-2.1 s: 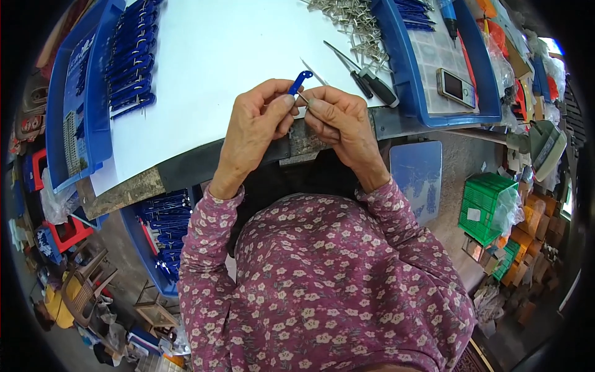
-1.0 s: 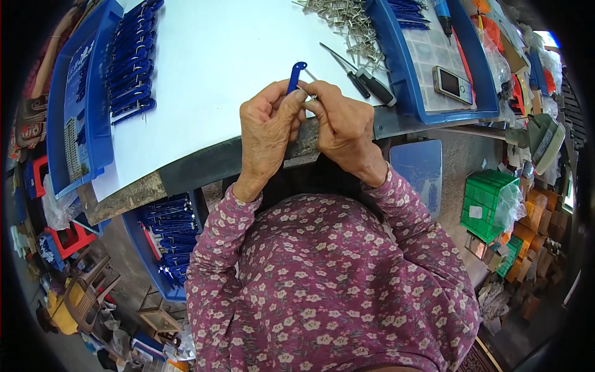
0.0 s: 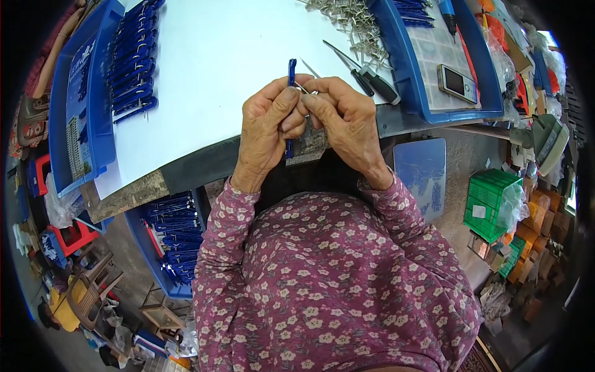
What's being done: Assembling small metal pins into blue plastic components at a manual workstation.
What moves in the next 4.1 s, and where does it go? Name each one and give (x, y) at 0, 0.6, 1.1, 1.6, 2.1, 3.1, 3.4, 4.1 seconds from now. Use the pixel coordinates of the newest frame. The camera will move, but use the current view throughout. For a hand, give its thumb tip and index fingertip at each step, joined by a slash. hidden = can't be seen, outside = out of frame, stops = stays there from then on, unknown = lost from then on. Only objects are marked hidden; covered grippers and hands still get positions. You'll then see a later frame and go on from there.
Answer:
blue plastic hooked arm: (291, 82) (294, 87) (297, 97) (296, 107) (290, 104) (293, 107) (293, 108) (295, 103)
small metal pin: (306, 92) (305, 94) (309, 103) (310, 111) (301, 107) (309, 118) stops
left hand: (291, 89)/(309, 82) (299, 93)/(311, 87) (305, 102)/(310, 95) (302, 112)/(304, 107) (298, 111)/(302, 113) (305, 111)/(308, 118) (302, 114)/(302, 122) (301, 109)/(300, 118)
right hand: (309, 98)/(304, 89) (315, 99)/(305, 93) (320, 104)/(308, 103) (313, 120)/(308, 114) (314, 121)/(307, 109) (321, 116)/(307, 138) (315, 118)/(305, 134) (317, 119)/(320, 120)

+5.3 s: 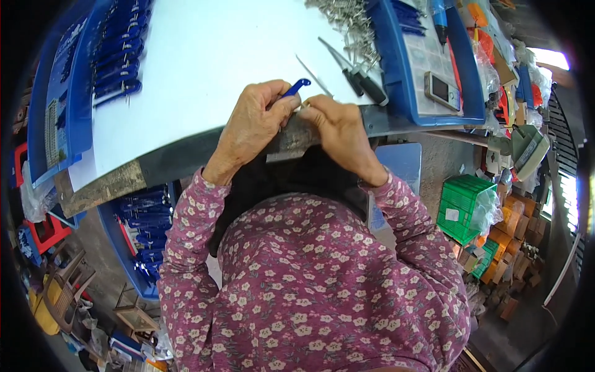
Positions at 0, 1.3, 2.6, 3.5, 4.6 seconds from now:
small metal pin: (303, 105) (295, 108) (301, 111) (302, 120) (304, 103)
left hand: (298, 98)/(293, 114) (302, 97)/(299, 105) (298, 107)/(295, 113) (294, 109)/(292, 120) (294, 89)/(292, 99)
right hand: (303, 111)/(305, 119) (307, 122)/(313, 112) (300, 129)/(311, 124) (296, 132)/(308, 130) (302, 118)/(305, 87)

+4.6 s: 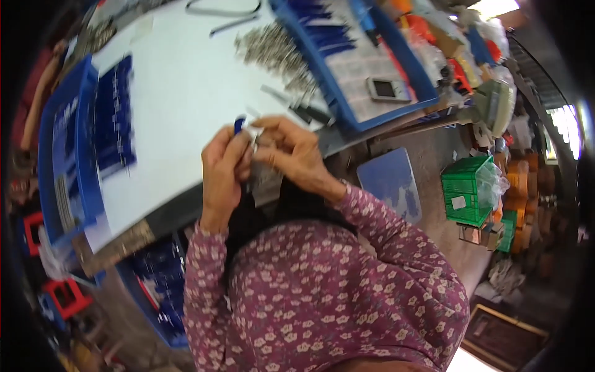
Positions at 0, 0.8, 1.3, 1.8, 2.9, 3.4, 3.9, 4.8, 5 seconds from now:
blue plastic hooked arm: (238, 129) (245, 143) (249, 147) (256, 151) (264, 140) (263, 145) (256, 143) stops
small metal pin: (256, 142) (273, 126) (262, 133) (266, 133) (271, 143) (272, 150) (271, 149) (272, 149) (264, 148)
left hand: (245, 134)/(245, 142) (238, 129)/(252, 125) (241, 130)/(255, 131) (251, 132)/(263, 133) (271, 143)/(278, 144) (271, 147)/(276, 152) (262, 146)/(267, 149) stops
right hand: (257, 154)/(253, 130) (274, 125)/(267, 127) (269, 131)/(265, 138) (273, 133)/(271, 140) (276, 145)/(274, 147) (279, 155)/(278, 148) (273, 154)/(273, 140) (272, 152)/(275, 147) (271, 148)/(271, 152)

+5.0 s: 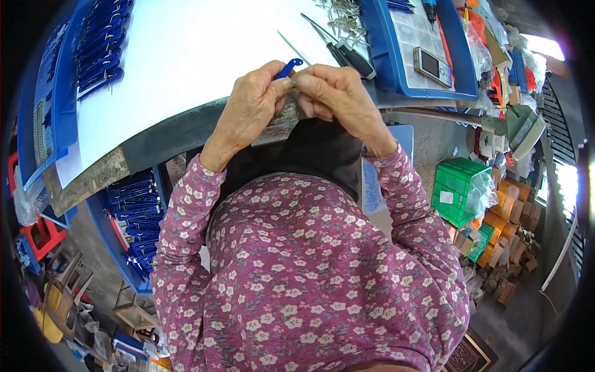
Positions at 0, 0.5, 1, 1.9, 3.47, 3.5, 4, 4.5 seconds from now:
blue plastic hooked arm: (283, 73) (275, 74) (263, 62) (268, 60) (263, 80) (262, 80) (271, 64) (271, 62)
small metal pin: (292, 79) (293, 90) (274, 74) (283, 69) (282, 61) (282, 61) (283, 64) (283, 68)
left hand: (291, 77)/(295, 81) (281, 79)/(286, 72) (268, 68)/(272, 62) (273, 65)/(273, 59) (265, 62)/(285, 61) (265, 62)/(285, 62) (270, 65)/(287, 62) (277, 68)/(285, 64)
right hand: (302, 82)/(299, 87) (303, 76)/(295, 95) (276, 75)/(279, 82) (290, 66)/(279, 88) (297, 58)/(286, 84) (296, 59)/(286, 85) (296, 63)/(285, 88) (297, 66)/(283, 88)

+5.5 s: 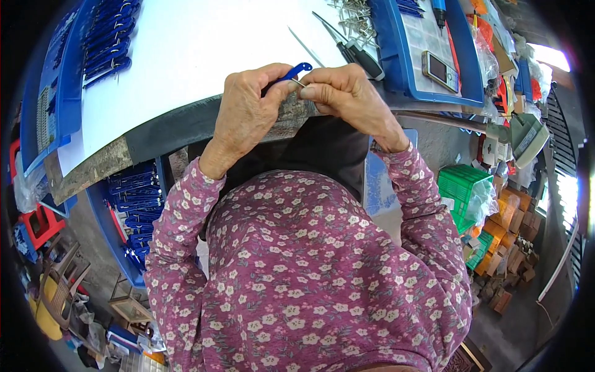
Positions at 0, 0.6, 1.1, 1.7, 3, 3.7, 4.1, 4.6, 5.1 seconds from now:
blue plastic hooked arm: (286, 77) (285, 65) (284, 62) (290, 64) (269, 65) (271, 61) (269, 65) (264, 65) (261, 65)
small metal pin: (299, 83) (301, 79) (302, 75) (303, 75) (286, 77) (283, 71) (281, 75) (276, 70) (276, 72)
left hand: (293, 84)/(295, 75) (292, 73)/(297, 70) (294, 70)/(299, 74) (294, 70)/(297, 69) (276, 70)/(283, 76) (274, 67)/(278, 73) (274, 72)/(278, 66) (265, 69)/(272, 69) (267, 71)/(274, 73)
right hand: (303, 90)/(297, 97) (310, 85)/(309, 77) (311, 80)/(308, 89) (300, 82)/(300, 82) (296, 74)/(289, 87) (285, 80)/(286, 71) (294, 69)/(282, 92) (281, 79)/(278, 80) (277, 80)/(279, 71)

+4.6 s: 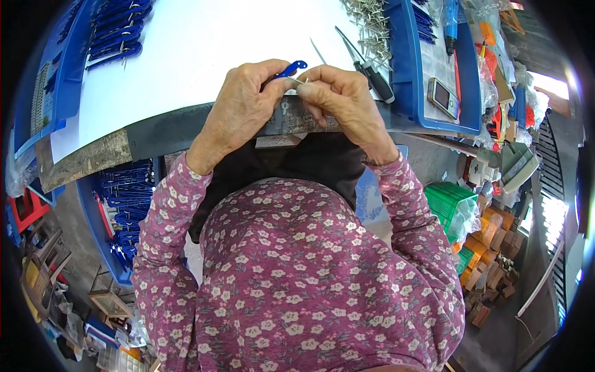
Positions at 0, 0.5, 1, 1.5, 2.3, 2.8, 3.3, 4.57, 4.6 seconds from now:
blue plastic hooked arm: (284, 73) (283, 73) (269, 64) (254, 65) (251, 60) (253, 52) (257, 54) (234, 45) (233, 46)
small metal pin: (297, 82) (297, 83) (343, 64) hidden hidden (343, 61) stops
thin flat metal blade tool: (320, 54) (320, 54) (320, 54) (320, 54) (328, 58) (281, 70) (283, 71) (256, 70) (256, 70)
left hand: (287, 79)/(291, 79) (289, 81)/(293, 83) (272, 64)/(291, 59) (250, 58)/(279, 48) (248, 55)/(274, 41) (251, 53)/(270, 46) (258, 55)/(272, 46) (231, 45)/(245, 40) (233, 45)/(247, 40)
right hand: (302, 92)/(297, 91) (297, 92)/(299, 82) (347, 69)/(344, 61) (337, 50)/(337, 34) (340, 72)/(335, 57) (297, 85)/(294, 85) (293, 87)/(289, 87) (261, 85)/(263, 69) (263, 86)/(265, 68)

